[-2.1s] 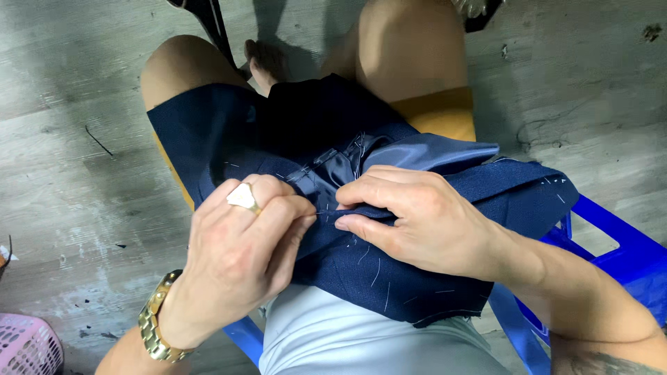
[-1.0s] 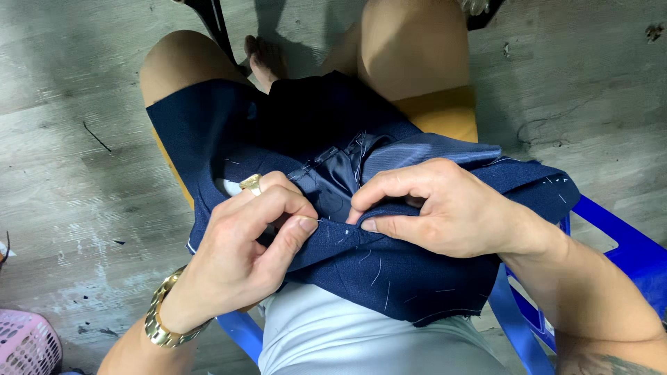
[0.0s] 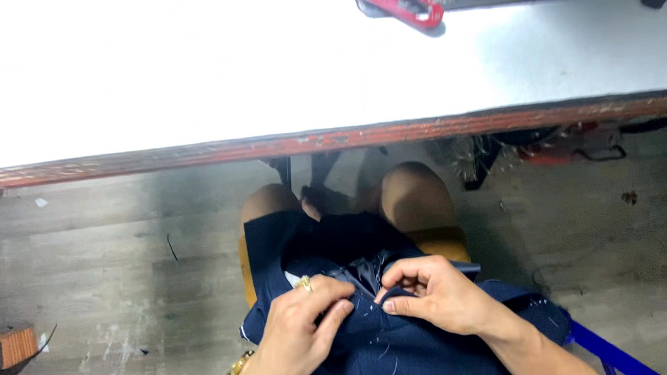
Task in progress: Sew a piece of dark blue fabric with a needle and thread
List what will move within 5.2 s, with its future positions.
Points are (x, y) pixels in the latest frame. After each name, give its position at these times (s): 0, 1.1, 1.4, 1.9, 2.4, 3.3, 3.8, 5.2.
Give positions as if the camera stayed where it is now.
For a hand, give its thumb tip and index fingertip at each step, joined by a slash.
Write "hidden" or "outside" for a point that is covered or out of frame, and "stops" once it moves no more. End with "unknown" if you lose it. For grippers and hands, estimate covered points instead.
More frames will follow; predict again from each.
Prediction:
dark blue fabric garment: (365, 302) outside outside outside outside outside outside outside
left hand: (349, 301)/(353, 292) outside outside outside outside outside outside outside
right hand: (383, 310)/(383, 293) outside outside outside outside outside/(441, 370) outside/(438, 374) outside

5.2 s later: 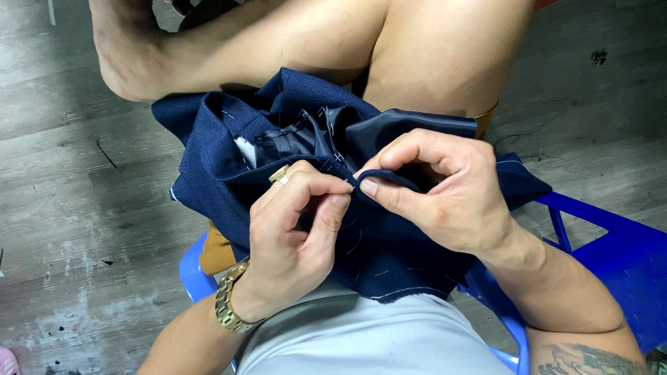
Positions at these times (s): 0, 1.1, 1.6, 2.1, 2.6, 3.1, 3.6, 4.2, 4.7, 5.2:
dark blue fabric garment: (339, 172) (341, 172) (334, 172) (337, 172) (334, 165) (335, 186) (277, 172) (225, 177) (276, 235) (336, 187)
left hand: (344, 190)/(345, 192) (332, 189)/(336, 190) (338, 213)/(359, 203) (347, 193)/(356, 201) (341, 201)/(347, 192) (285, 195)/(292, 194) (24, 179)/(8, 159) (60, 115)/(99, 134) (141, 250)/(172, 189) (257, 195)/(243, 150)
right hand: (362, 187)/(374, 172) (362, 189)/(379, 173) (360, 196)/(378, 181) (360, 193)/(377, 176) (353, 182)/(375, 168) (343, 148)/(345, 144) (296, 148)/(291, 129) (386, 139)/(310, 110) (350, 222)/(333, 144) (388, 159)/(373, 141)

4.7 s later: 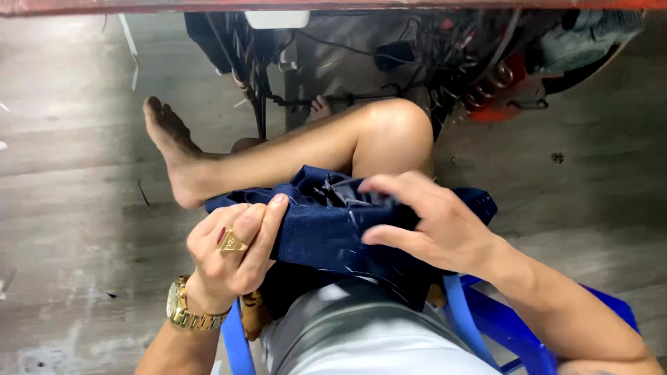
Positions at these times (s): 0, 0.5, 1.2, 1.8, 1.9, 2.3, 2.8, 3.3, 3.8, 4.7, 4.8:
dark blue fabric garment: (339, 229) (364, 218) (356, 202) (352, 213) (354, 211) stops
sewing needle with thread: hidden hidden hidden hidden hidden (347, 256) (352, 263) (359, 255) (358, 267) hidden hidden
left hand: (266, 226)/(282, 197) (318, 212)/(314, 184) (340, 234)/(345, 236) (339, 260)/(342, 263) (340, 287)/(341, 299) (338, 258)/(345, 259) (349, 253)/(352, 257) (363, 248)/(365, 256) (357, 254)/(360, 260) (370, 246)/(373, 248) (369, 245)/(372, 247)
right hand: (378, 233)/(371, 185) (399, 203)/(388, 192) (392, 219)/(394, 208) (390, 219)/(385, 220) (388, 220)/(384, 223) (372, 231)/(373, 245) (371, 235)/(368, 246) (369, 235)/(371, 237) (371, 234)/(373, 246) (368, 238)/(371, 253) (368, 236)/(370, 252)

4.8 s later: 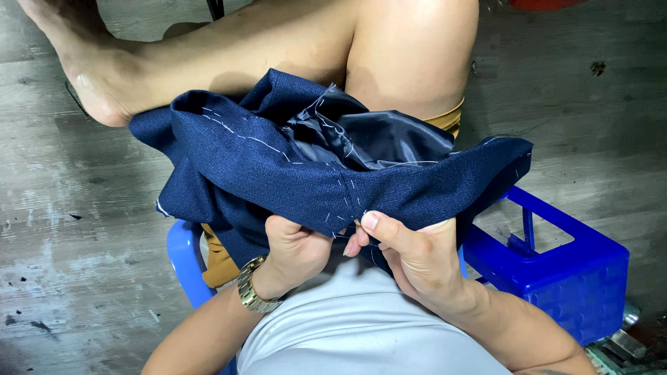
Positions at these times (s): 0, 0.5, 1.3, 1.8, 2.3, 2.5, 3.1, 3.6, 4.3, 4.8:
dark blue fabric garment: (333, 177) (332, 176) (325, 184) (308, 186) (367, 230) (347, 179) (333, 181) hidden (308, 195) (317, 180)
left hand: (360, 212)/(364, 217) (310, 217)/(315, 222) (300, 207)/(305, 208) (16, 234)/(12, 240) (307, 111)/(312, 98) (362, 67)/(370, 68) (246, 57)/(255, 54) outside (284, 105)/(282, 100) (249, 85)/(249, 57)
right hand: (359, 214)/(361, 238) (362, 207)/(365, 210) (411, 189)/(405, 180) (361, 159)/(375, 169) (431, 297)/(459, 279) (423, 205)/(438, 221) (376, 193)/(359, 176) unknown

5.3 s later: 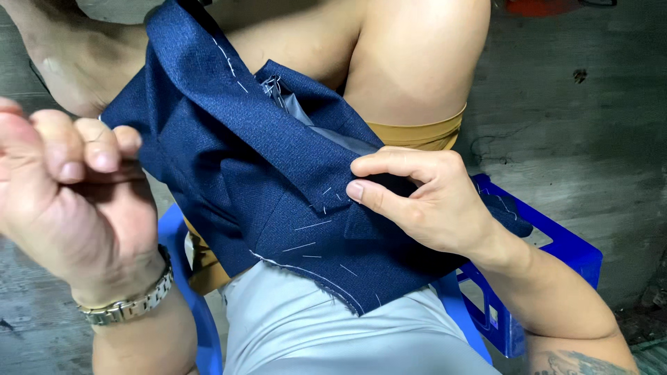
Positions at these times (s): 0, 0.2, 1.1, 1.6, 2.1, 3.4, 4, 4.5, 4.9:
dark blue fabric garment: (292, 167) (294, 169) (291, 169) (288, 167) (289, 168) (289, 168) (286, 167) (292, 179) (303, 180)
left hand: (15, 117)/(27, 121) (149, 152)/(153, 153) (325, 231)/(335, 217) (325, 231)/(334, 218) (325, 232)/(334, 216) (330, 223)/(338, 223) (328, 222)/(329, 224) (341, 236)/(349, 230) (266, 211)/(269, 212)
right hand: (352, 190)/(350, 174) (353, 195)/(353, 172) (364, 213)/(355, 174) (362, 212)/(355, 171) (363, 214)/(355, 171) (362, 221)/(356, 180) (368, 231)/(356, 179) (365, 238)/(348, 189) (342, 236)/(335, 205)

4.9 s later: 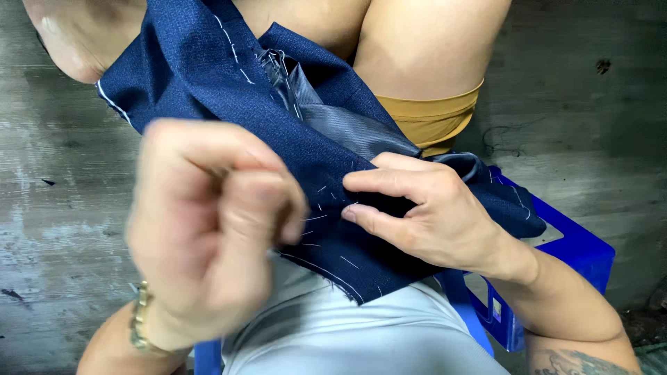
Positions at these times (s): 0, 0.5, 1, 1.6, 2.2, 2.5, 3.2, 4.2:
dark blue fabric garment: (307, 156) (295, 157) (289, 152) (292, 153) (291, 154) (291, 154) (290, 154) (303, 167)
left hand: (265, 174)/(269, 179) (9, 171)/(47, 170) (320, 217)/(325, 206) (331, 218)/(335, 209) (330, 218)/(336, 208) (325, 216)/(336, 207) (330, 211)/(338, 216) (226, 230)/(218, 209)
right hand: (346, 216)/(340, 183) (347, 206)/(343, 191) (362, 205)/(363, 171) (361, 203)/(376, 174) (362, 203)/(373, 177) (362, 203)/(375, 180) (362, 212)/(373, 187) (347, 223)/(354, 193)

